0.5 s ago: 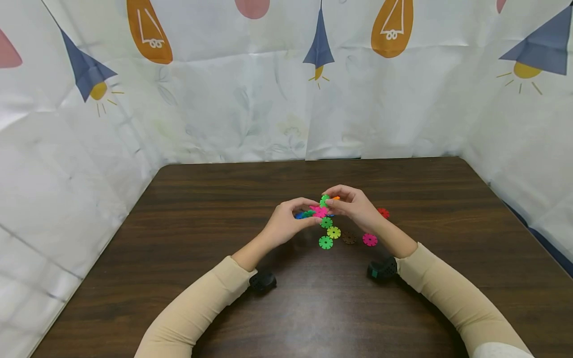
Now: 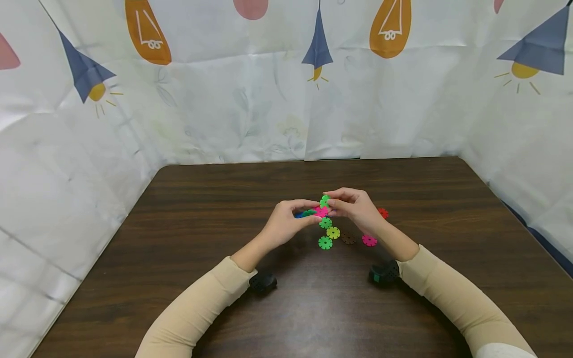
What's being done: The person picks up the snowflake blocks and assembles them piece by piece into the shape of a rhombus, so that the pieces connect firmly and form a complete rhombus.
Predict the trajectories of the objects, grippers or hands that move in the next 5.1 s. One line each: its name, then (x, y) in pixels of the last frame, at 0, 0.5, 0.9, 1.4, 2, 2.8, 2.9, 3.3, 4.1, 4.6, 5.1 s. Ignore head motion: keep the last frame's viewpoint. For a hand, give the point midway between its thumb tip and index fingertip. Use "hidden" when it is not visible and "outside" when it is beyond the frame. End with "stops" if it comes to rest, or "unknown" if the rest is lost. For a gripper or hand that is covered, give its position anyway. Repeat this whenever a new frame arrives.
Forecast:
light green snowflake block: (325, 201) (325, 201) (324, 203) (326, 205) (328, 203) (330, 207) (330, 208) (331, 211) (324, 205) stops

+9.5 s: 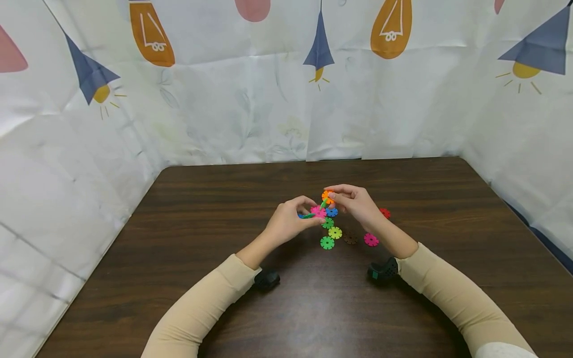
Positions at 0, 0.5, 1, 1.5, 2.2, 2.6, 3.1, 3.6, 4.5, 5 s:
multicolored chain of snowflake blocks: (309, 216) (318, 219) (320, 212) (320, 205) (320, 213) (320, 216) (317, 217) (311, 219) (306, 214) (307, 215)
light green snowflake block: (324, 205) (331, 205) (335, 202) (337, 198) (335, 203) (334, 205) (330, 204) (322, 203) (315, 199) (315, 200)
orange snowflake block: (329, 197) (334, 197) (338, 194) (341, 192) (338, 195) (336, 196) (332, 195) (324, 193) (315, 190) (316, 191)
left hand: (313, 216) (311, 209) (301, 202) (289, 195) (301, 203) (309, 203) (312, 203) (308, 204) (301, 197) (302, 202)
right hand: (320, 194) (325, 193) (330, 191) (334, 190) (331, 192) (328, 193) (323, 192) (319, 189) (323, 212) (324, 213)

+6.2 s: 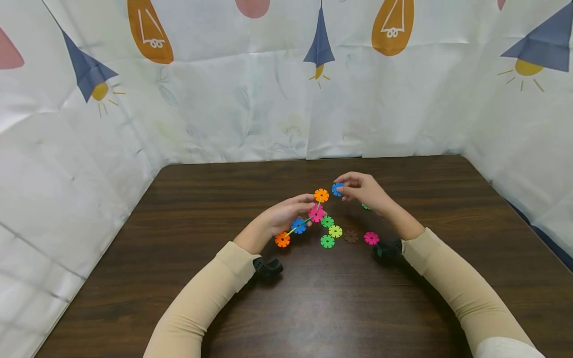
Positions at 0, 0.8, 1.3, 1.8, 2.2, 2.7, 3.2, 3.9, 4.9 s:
multicolored chain of snowflake blocks: (308, 221) (306, 225) (307, 227) (306, 227) (305, 228) (305, 232) (306, 234) (307, 228) (315, 223)
light green snowflake block: (319, 205) (319, 210) (320, 213) (320, 213) (319, 215) (321, 219) (323, 222) (323, 217) (333, 214)
orange snowflake block: (321, 196) (324, 201) (326, 204) (326, 204) (325, 206) (328, 211) (329, 214) (331, 209) (341, 206)
blue snowflake block: (338, 189) (332, 190) (332, 193) (333, 195) (332, 197) (334, 203) (334, 205) (335, 201) (347, 198)
left hand: (309, 204) (310, 210) (313, 211) (316, 212) (317, 213) (319, 214) (320, 219) (318, 212) (304, 201)
right hand: (329, 187) (325, 187) (324, 190) (326, 192) (326, 196) (328, 199) (329, 202) (331, 200) (342, 198)

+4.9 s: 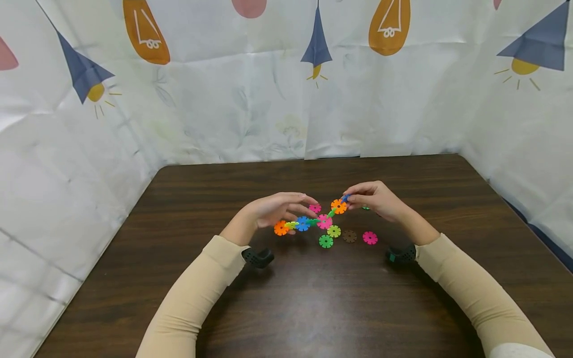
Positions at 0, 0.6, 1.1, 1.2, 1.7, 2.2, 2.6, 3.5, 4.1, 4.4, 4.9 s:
multicolored chain of snowflake blocks: (313, 223) (314, 201) (312, 199) (313, 200) (314, 201) (312, 204) (312, 205) (312, 207) (320, 207) (323, 207) (328, 208)
light green snowflake block: (331, 214) (332, 199) (330, 197) (331, 198) (332, 199) (330, 203) (329, 205) (329, 207) (338, 209) (341, 208) (346, 210)
orange snowflake block: (339, 206) (340, 194) (339, 192) (339, 193) (340, 195) (338, 200) (337, 202) (337, 205) (346, 207) (349, 206) (353, 209)
blue snowflake block: (345, 198) (349, 189) (347, 187) (347, 188) (349, 190) (347, 197) (348, 199) (346, 202) (355, 204) (359, 204) (362, 207)
green snowflake block: (366, 208) (366, 208) (366, 208) (366, 208) (366, 208) (366, 208) (366, 208) (366, 204) (367, 202) (365, 193) (347, 187)
left hand: (302, 202) (280, 183) (275, 186) (275, 188) (279, 191) (277, 195) (276, 196) (276, 196) (285, 196) (288, 195) (293, 195)
right hand: (340, 198) (343, 189) (342, 187) (342, 187) (343, 189) (341, 196) (346, 194) (361, 203) (362, 201) (361, 193) (341, 186)

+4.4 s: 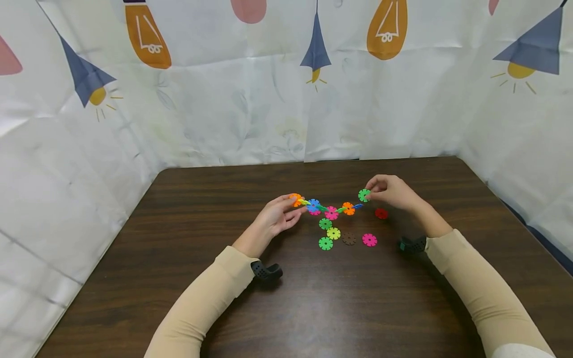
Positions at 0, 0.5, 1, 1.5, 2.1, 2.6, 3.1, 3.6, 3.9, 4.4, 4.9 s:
multicolored chain of snowflake blocks: (322, 209) (327, 210) (330, 213) stops
light green snowflake block: (340, 210) (345, 212) (346, 217) (346, 218) (346, 219) (347, 219) (347, 221) (347, 223) hidden hidden hidden
orange snowflake block: (348, 208) (352, 211) (354, 215) (354, 219) (353, 220) (354, 221) (354, 223) (354, 225) hidden hidden hidden
green snowflake block: (364, 195) (346, 189) (326, 191) (317, 196) (314, 197) (314, 200) stops
left hand: (288, 197) (293, 197) (295, 199) (295, 200) stops
right hand: (360, 195) (340, 188) (321, 192) (312, 198) (310, 199) (309, 203) stops

